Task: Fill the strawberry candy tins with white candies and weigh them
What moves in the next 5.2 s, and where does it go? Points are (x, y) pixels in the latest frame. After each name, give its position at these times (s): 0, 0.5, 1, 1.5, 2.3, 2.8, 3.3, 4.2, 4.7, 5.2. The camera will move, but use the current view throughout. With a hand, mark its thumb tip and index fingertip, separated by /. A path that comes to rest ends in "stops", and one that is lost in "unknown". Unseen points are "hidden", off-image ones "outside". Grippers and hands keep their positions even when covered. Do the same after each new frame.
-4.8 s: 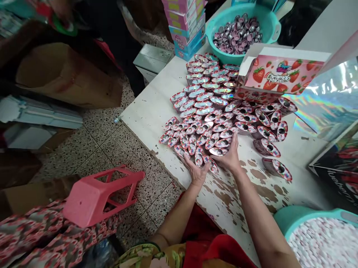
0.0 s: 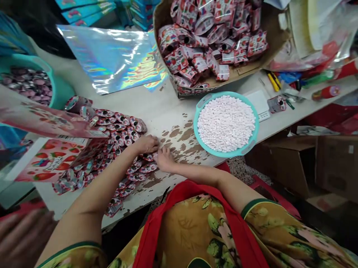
strawberry candy tin: (276, 104) (276, 104) (280, 106) (293, 111) (247, 120) (251, 117) (252, 120) (277, 97) (265, 98) (265, 98)
right hand: (153, 156)/(159, 152) (244, 147)/(241, 140) (276, 110)/(284, 104) (289, 115)/(286, 105) (247, 126)/(241, 119) (250, 123)/(244, 115) (249, 125)/(245, 117) (272, 101)/(272, 93) (267, 64)/(266, 57) (224, 58)/(228, 60)

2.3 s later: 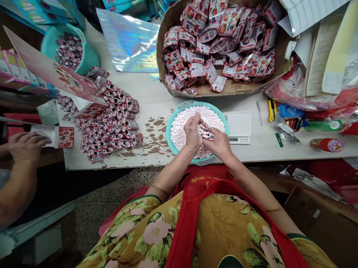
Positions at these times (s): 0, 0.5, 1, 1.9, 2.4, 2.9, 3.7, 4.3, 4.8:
strawberry candy tin: (206, 133) (209, 132) (208, 135) (246, 125) (244, 122) stops
strawberry candy tin: (219, 83) (219, 83) (219, 83) (219, 83) (219, 83) (219, 83) (214, 130) (215, 130) (204, 135)
left hand: (197, 110)/(199, 122) (204, 108)/(203, 118) (203, 110)/(204, 120) (211, 128)/(208, 123) (211, 128)/(207, 130) (200, 118)/(200, 121) (191, 108)/(193, 119) (190, 113)/(193, 124) (194, 113)/(194, 125)
right hand: (202, 138)/(202, 130) (205, 136)/(205, 128) (202, 138)/(203, 130) (239, 126)/(245, 118) (245, 88)/(250, 81) (218, 70)/(226, 73) (210, 138)/(216, 127) (207, 134)/(212, 124) (198, 140)/(199, 132)

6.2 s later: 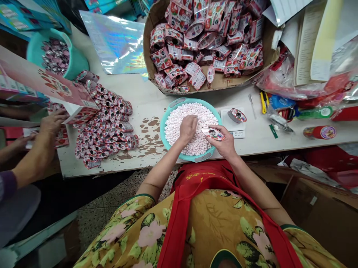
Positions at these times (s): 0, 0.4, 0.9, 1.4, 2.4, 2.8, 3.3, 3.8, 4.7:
strawberry candy tin: (237, 115) (237, 115) (237, 115) (237, 115) (237, 115) (237, 115) (237, 115) (238, 118) (146, 117)
strawberry candy tin: (213, 133) (218, 134) (200, 134) (201, 135) (252, 148) (259, 146) (266, 149) (263, 147) (235, 115)
left hand: (196, 118)/(196, 118) (202, 124)/(198, 126) (183, 113)/(189, 120) (180, 106)/(185, 119) (196, 124)/(195, 122) (230, 119)/(232, 121) (233, 108)/(238, 107) (235, 120)/(243, 114) (151, 119)/(144, 116)
right hand: (206, 137)/(209, 128) (211, 137)/(215, 128) (196, 139)/(195, 130) (196, 139)/(197, 130) (245, 151)/(249, 143) (252, 147)/(257, 141) (259, 149)/(264, 144) (256, 148)/(262, 142) (223, 67)/(226, 60)

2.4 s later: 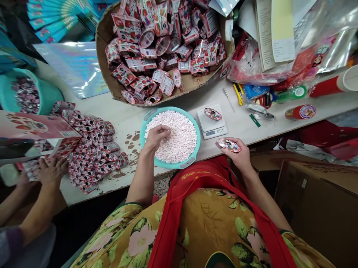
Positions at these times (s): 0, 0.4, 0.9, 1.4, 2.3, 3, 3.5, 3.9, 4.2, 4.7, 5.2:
strawberry candy tin: (213, 114) (213, 114) (213, 114) (214, 115) (126, 133) (123, 135) (124, 136) stops
strawberry candy tin: (228, 145) (236, 142) (245, 142) (241, 141) (210, 114) (210, 114) (210, 114) (210, 114) (210, 114) (124, 110) (113, 131)
strawberry candy tin: hidden hidden hidden hidden (184, 63) (179, 70) (225, 102) (232, 143) (227, 144) (222, 139) (198, 136)
left hand: (170, 132)/(170, 130) (203, 120)/(205, 122) (204, 108)/(210, 106) (211, 118)/(218, 110) (131, 134)/(124, 133) (128, 136)/(129, 134) unknown
right hand: (221, 150)/(225, 140) (228, 145)/(233, 136) (237, 144)/(243, 137) (234, 143)/(240, 136) (181, 71)/(182, 63) (178, 69)/(181, 65) (223, 108)/(233, 97) (230, 145)/(234, 137) (223, 146)/(228, 136) (220, 139)/(225, 131) (190, 139)/(196, 128)

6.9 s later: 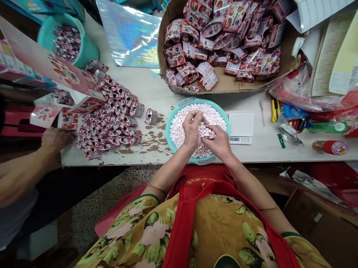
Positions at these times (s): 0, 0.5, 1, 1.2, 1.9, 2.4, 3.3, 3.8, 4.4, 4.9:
strawberry candy tin: (208, 132) (209, 133) (215, 132) (216, 134) (212, 137) (218, 134) (251, 123) (253, 121) (257, 122) (274, 148)
strawberry candy tin: (209, 80) (209, 80) (209, 80) (209, 80) (209, 80) (209, 80) (221, 77) (230, 81) (248, 129) (251, 126)
left hand: (204, 111)/(202, 117) (208, 108)/(205, 118) (213, 113)/(212, 118) (201, 106)/(202, 110) (201, 111)/(201, 119) (198, 110)/(197, 119) (218, 80)/(214, 78) (226, 91)/(230, 75) (246, 138)/(254, 124) (245, 129)/(255, 121)
right hand: (203, 138)/(203, 129) (203, 137)/(203, 130) (202, 134)/(206, 130) (208, 137)/(211, 126) (208, 139)/(207, 130) (210, 140)/(213, 129) (259, 121)/(269, 115) (252, 130)/(254, 126) (257, 132)/(248, 128) (268, 147)/(279, 148)

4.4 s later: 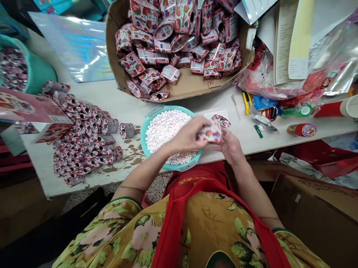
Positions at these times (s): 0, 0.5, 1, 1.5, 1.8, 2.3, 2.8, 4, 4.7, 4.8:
strawberry candy tin: (222, 121) (248, 141) (244, 136) stops
strawberry candy tin: (210, 133) (223, 123) (215, 145) (197, 145) (218, 133) (217, 124) (217, 124) (119, 111) (125, 114) (125, 114)
strawberry candy tin: (160, 95) (160, 95) (160, 95) (160, 95) (160, 95) (162, 90) (186, 115) (226, 154) (209, 158) (205, 155)
left hand: (210, 142)/(215, 126) (218, 127)/(226, 117) (215, 129)/(218, 125) (192, 129)/(196, 131) (182, 133)/(183, 129) (162, 94)/(165, 89) (182, 112)/(182, 113) (125, 111)/(114, 109) (183, 132)/(178, 126) (185, 131)/(179, 128)
right hand: (221, 133)/(216, 128) (243, 141)/(254, 139) (213, 148)/(216, 137) (196, 151)/(203, 140) (209, 139)/(218, 128) (222, 128)/(231, 118) (210, 149)/(222, 129) (219, 158)/(226, 151) (200, 163)/(205, 154) (196, 161)/(202, 151)

